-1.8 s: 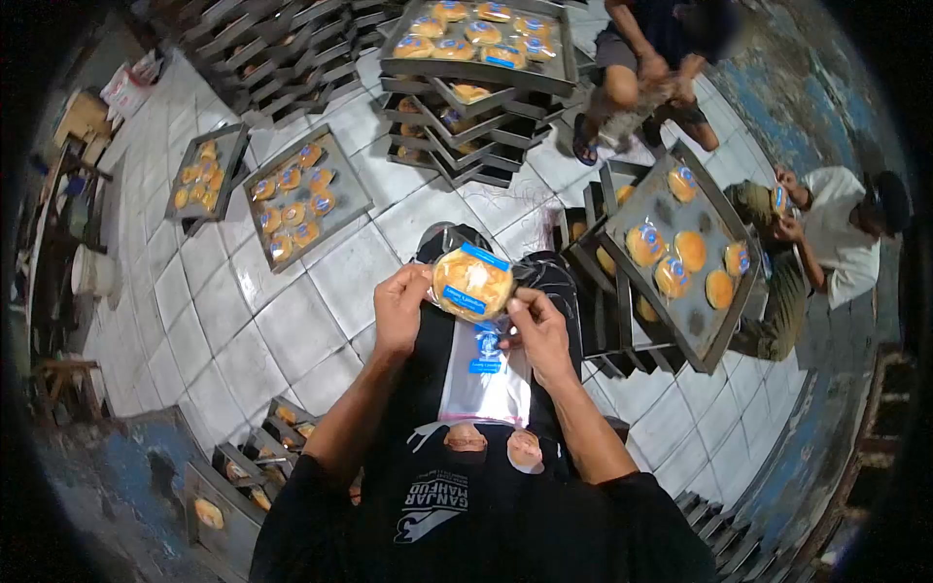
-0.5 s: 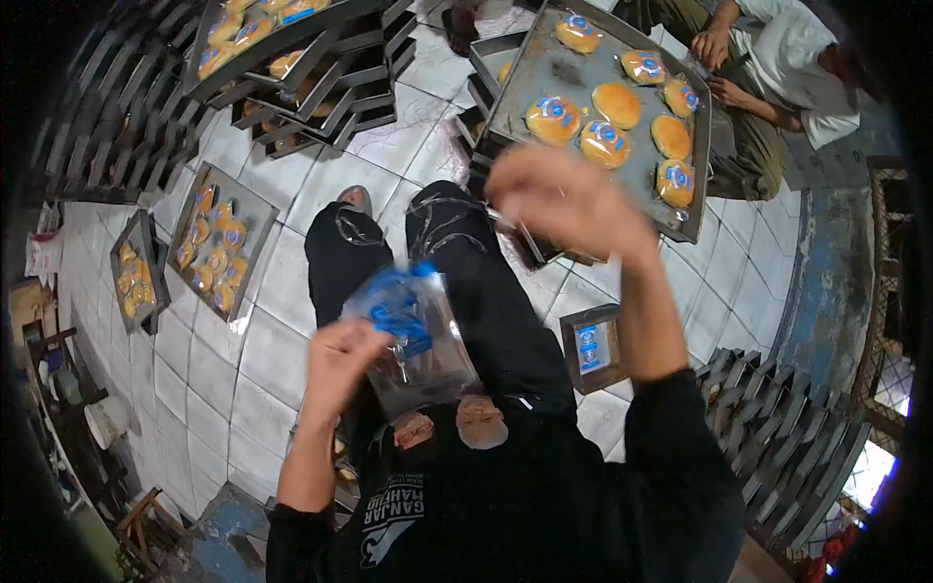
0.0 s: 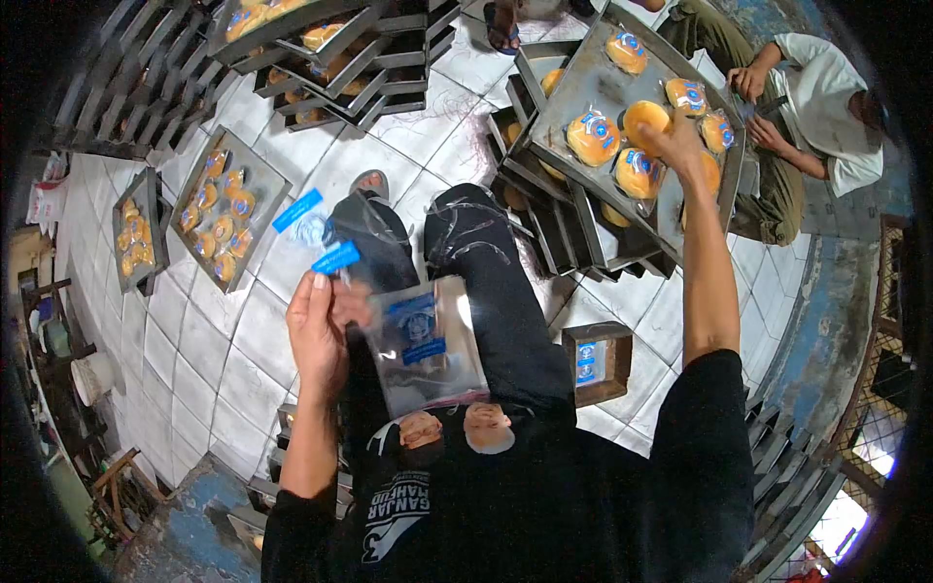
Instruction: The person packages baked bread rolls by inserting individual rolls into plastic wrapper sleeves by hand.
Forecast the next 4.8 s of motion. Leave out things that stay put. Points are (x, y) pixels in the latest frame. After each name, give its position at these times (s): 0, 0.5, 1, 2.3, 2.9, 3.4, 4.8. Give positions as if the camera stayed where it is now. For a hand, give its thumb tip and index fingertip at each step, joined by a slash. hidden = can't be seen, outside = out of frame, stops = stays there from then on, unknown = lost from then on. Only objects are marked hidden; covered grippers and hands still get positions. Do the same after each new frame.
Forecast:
golden bread roll: (646, 122) (384, 314) (320, 274) (348, 276) (370, 264) (634, 182) hidden
clear wrapper with blue label: (318, 240) (373, 171) (329, 197) (390, 231) (397, 240) (629, 173) hidden
left hand: (321, 272)/(341, 276) (322, 190)/(340, 194) (280, 256)/(313, 233) (278, 266)/(300, 254) (308, 289)/(321, 305) unknown
right hand: (641, 127)/(666, 119) (417, 328)/(396, 314) (342, 329)/(300, 301) (332, 277)/(336, 262) (391, 305)/(396, 292) (598, 193)/(642, 160) (496, 265)/(509, 231)

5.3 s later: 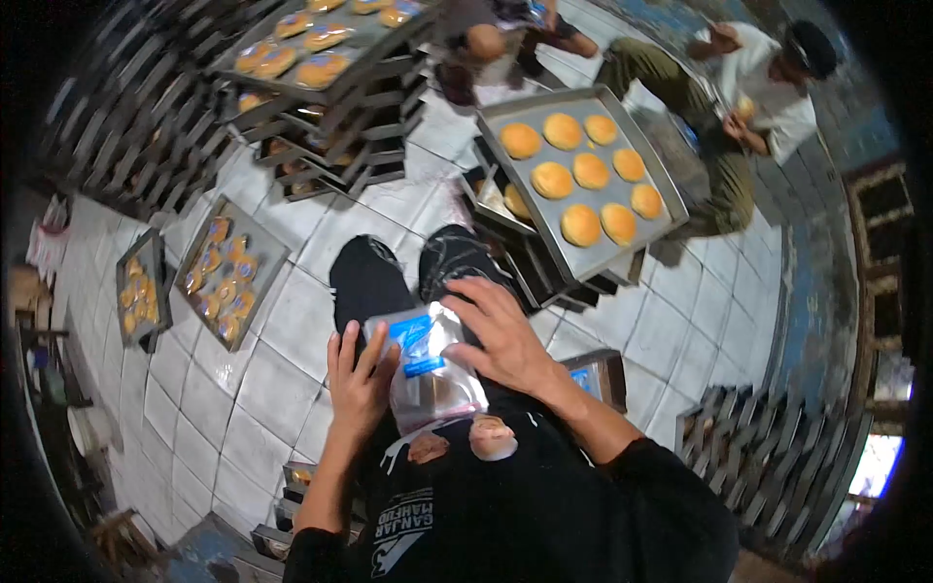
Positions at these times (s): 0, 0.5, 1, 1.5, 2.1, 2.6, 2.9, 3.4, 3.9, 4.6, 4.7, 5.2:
golden bread roll: (580, 224) (580, 225) (549, 202) (340, 288) (322, 256) (323, 249) (298, 263) (323, 259) (305, 261) (353, 302) (346, 279) (334, 254)
clear wrapper with blue label: (418, 347) (360, 269) (339, 240) (333, 252) (332, 252) (337, 254) (309, 263) (333, 262) (314, 264) (354, 292) (350, 274) (343, 250)
left hand: (390, 365)/(397, 345) (358, 292)/(369, 305) (325, 252)/(343, 249) (317, 260)/(351, 246) (289, 255)/(323, 225) (284, 253)/(325, 222) (262, 273)/(299, 236) (283, 265)/(319, 236) (268, 263)/(297, 236) (291, 257)/(320, 261) (288, 250)/(316, 250) (287, 283)/(301, 293)
right hand: (459, 345)/(453, 304) (575, 202)/(586, 197) (553, 209)/(556, 193) (363, 326)/(341, 294) (356, 305)/(336, 289) (342, 362)/(341, 353) (356, 340)/(367, 334) (352, 368)/(368, 360) (410, 428)/(417, 418) (359, 241)/(380, 253) (365, 215)/(380, 246) (382, 232)/(400, 262)

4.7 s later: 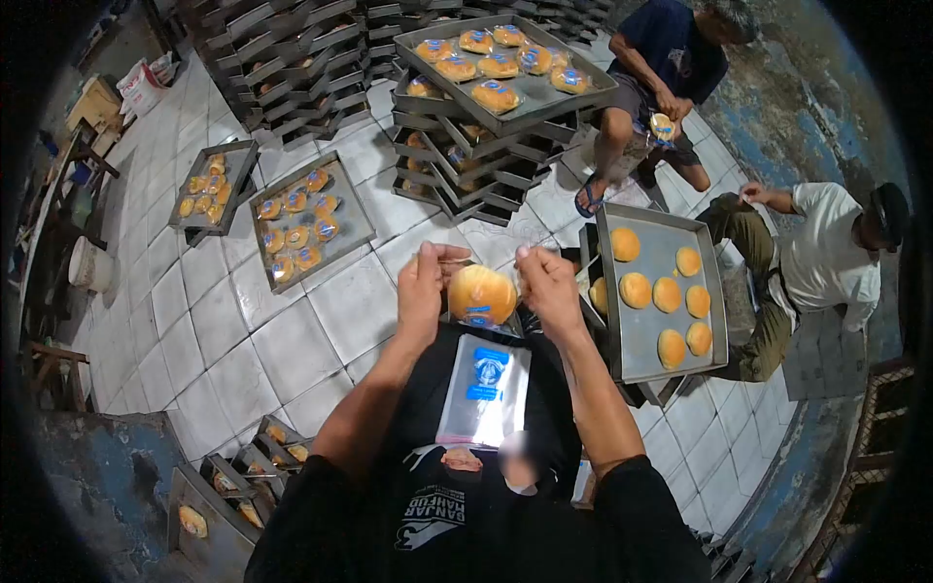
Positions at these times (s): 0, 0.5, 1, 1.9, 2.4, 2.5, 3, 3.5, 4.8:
golden bread roll: (481, 294) (476, 268) (583, 318) (638, 346) stops
clear wrapper with blue label: (481, 291) (481, 269) (583, 318) (638, 346) stops
golden bread roll: (636, 290) (636, 290) (636, 290) (632, 291) (638, 286) (588, 306) (464, 303) (472, 248) (476, 308)
clear wrapper with blue label: hidden hidden hidden (449, 288) (458, 257) (469, 255) (456, 259) (472, 247) (477, 304)
left hand: (440, 244)/(462, 257) (426, 270)/(431, 285) (495, 318)/(498, 294) (468, 296)/(481, 308) (465, 253)/(476, 255) (474, 247)/(481, 256) (453, 267)/(484, 269) (446, 250)/(471, 233) (443, 271)/(463, 271)
right hand: (519, 252)/(516, 282) (526, 273)/(527, 303) (584, 342)/(609, 317) (631, 268)/(640, 266) (648, 294)/(645, 278) (587, 322)/(593, 299) (476, 348)/(470, 311) (487, 319)/(479, 269) (508, 287)/(508, 282)

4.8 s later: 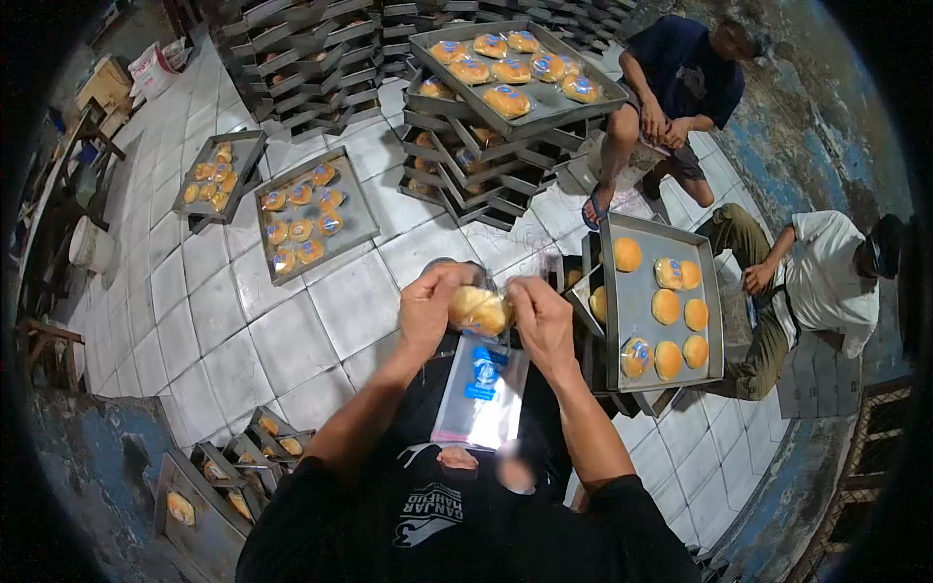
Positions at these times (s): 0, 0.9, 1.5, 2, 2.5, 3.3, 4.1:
golden bread roll: (478, 309) (594, 298) (635, 300) stops
clear wrapper with blue label: (478, 306) (593, 298) (635, 300) stops
golden bread roll: (668, 360) (668, 360) (668, 360) (668, 361) (536, 332) (482, 267) (461, 315)
clear wrapper with blue label: hidden hidden (488, 378) (446, 270) (490, 256) (481, 263) (461, 311)
left hand: (449, 270)/(468, 272) (498, 310)/(496, 280) (475, 395)/(480, 392) (452, 292)/(467, 301) (488, 252)/(495, 263) (463, 257)/(479, 243) (422, 264)/(442, 257)
right hand: (512, 289)/(512, 284) (605, 320)/(630, 301) (591, 388)/(585, 379) (660, 353)/(678, 349) (535, 353)/(548, 322) (490, 310)/(479, 270) (494, 323)/(505, 306)

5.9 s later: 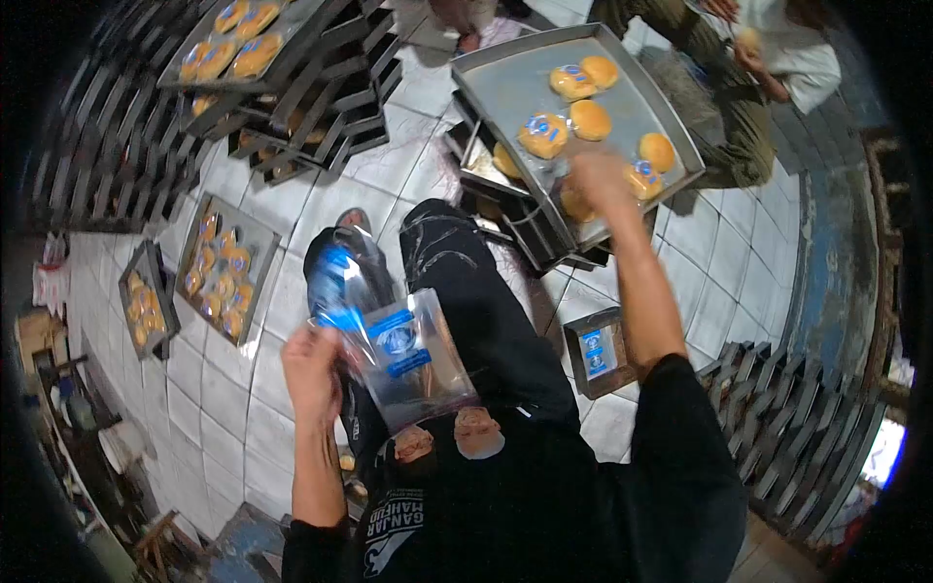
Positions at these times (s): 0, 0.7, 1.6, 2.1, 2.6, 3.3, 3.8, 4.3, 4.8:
golden bread roll: (589, 120) (584, 104) (320, 282) (334, 236) (349, 210) (392, 243) (395, 255) (416, 211) (595, 127)
clear wrapper with blue label: (338, 291) (308, 259) (350, 239) (364, 203) (376, 195) (404, 225) (400, 241) (420, 209) (595, 127)
left hand: (333, 330)/(348, 333) (291, 279)/(305, 276) (274, 319)/(283, 290) (249, 320)/(271, 278) (238, 283)/(281, 238) (272, 288)/(283, 271) (237, 302)/(260, 308) (298, 299)/(299, 294) (379, 365)/(382, 350)
right hand: (547, 171)/(554, 148) (576, 111)/(583, 105) (328, 349)/(282, 326) (314, 348)/(270, 335) (315, 361)/(310, 351) (308, 265)/(326, 261) (279, 252)/(310, 271) (400, 261)/(394, 277) (465, 321)/(468, 284)

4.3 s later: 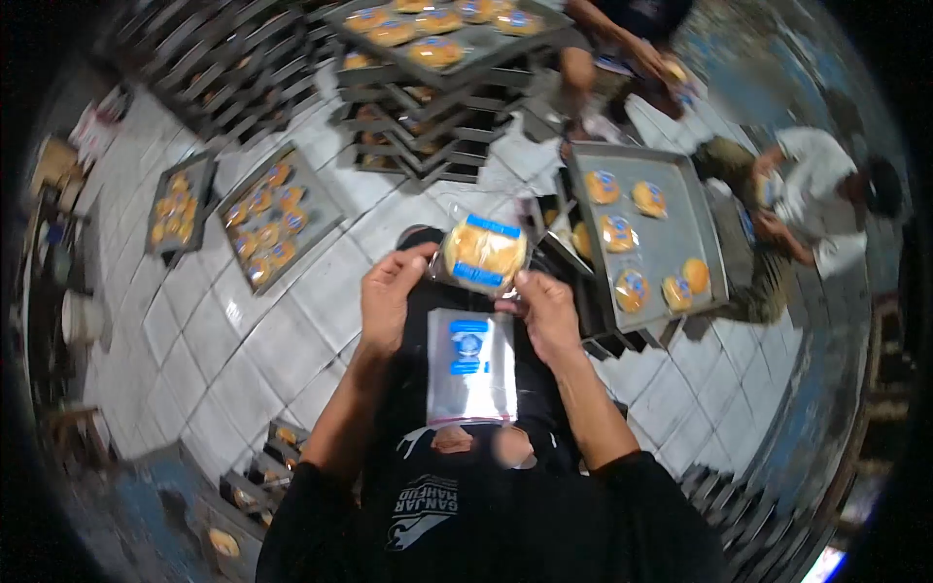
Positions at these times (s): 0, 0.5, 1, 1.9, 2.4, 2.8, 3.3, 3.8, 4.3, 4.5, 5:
golden bread roll: (484, 252) (650, 239) stops
clear wrapper with blue label: (484, 252) (650, 239) stops
golden bread roll: (695, 275) (695, 275) (693, 270) (496, 267) (409, 243) (411, 227) (405, 295) (420, 294) (429, 292) (488, 286) (711, 265)
clear wrapper with blue label: hidden (502, 344) (534, 247) (450, 221) (408, 241) (407, 236) (404, 292) (419, 288) (429, 292) (488, 286) (711, 265)
left hand: (418, 266)/(419, 263) (452, 355)/(467, 341) (421, 282)/(432, 292) (444, 218)/(459, 226) (398, 255)/(409, 232) (376, 222)/(425, 209) (367, 257)/(399, 243) (368, 249)/(386, 261) (391, 298)/(396, 314) (434, 290)/(434, 292) (447, 360)/(462, 342)
right hand: (524, 275)/(509, 285) (547, 341)/(562, 313) (698, 258)/(700, 264) (507, 301)/(503, 274) (437, 293)/(414, 257) (422, 317)/(425, 304) (447, 298)/(447, 276) (455, 241)/(464, 265) (466, 315)/(472, 327) (498, 311)/(503, 289) (519, 364)/(526, 332)

